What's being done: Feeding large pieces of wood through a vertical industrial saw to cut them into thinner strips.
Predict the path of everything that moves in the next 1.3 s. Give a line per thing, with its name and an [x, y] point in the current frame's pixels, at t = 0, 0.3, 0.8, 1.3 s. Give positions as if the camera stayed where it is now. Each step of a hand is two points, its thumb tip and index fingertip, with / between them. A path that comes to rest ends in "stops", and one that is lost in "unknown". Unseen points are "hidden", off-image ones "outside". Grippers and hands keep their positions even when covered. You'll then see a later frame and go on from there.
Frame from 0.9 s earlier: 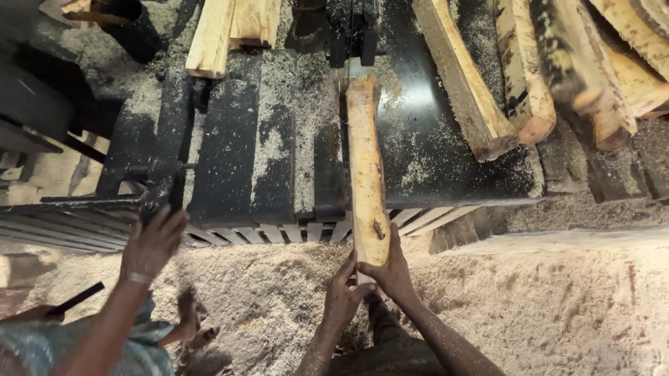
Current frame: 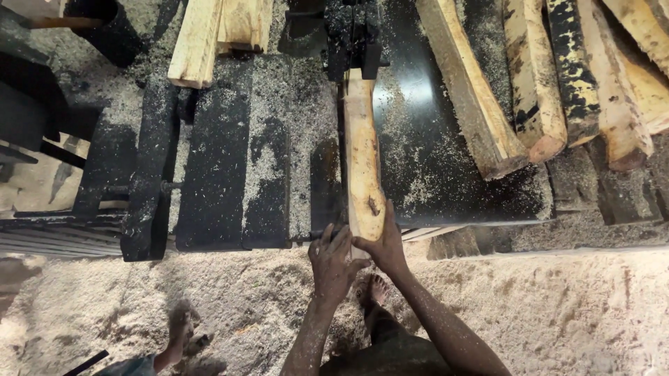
pale yellow wooden log: [363, 159] [364, 150] [364, 139] [359, 122]
left hand: [369, 261]/[348, 234] [370, 241]/[352, 215] [369, 214]/[352, 189] [360, 174]/[347, 152]
right hand: [352, 242]/[392, 202] [353, 218]/[392, 182] [353, 192]/[389, 158] [348, 152]/[385, 119]

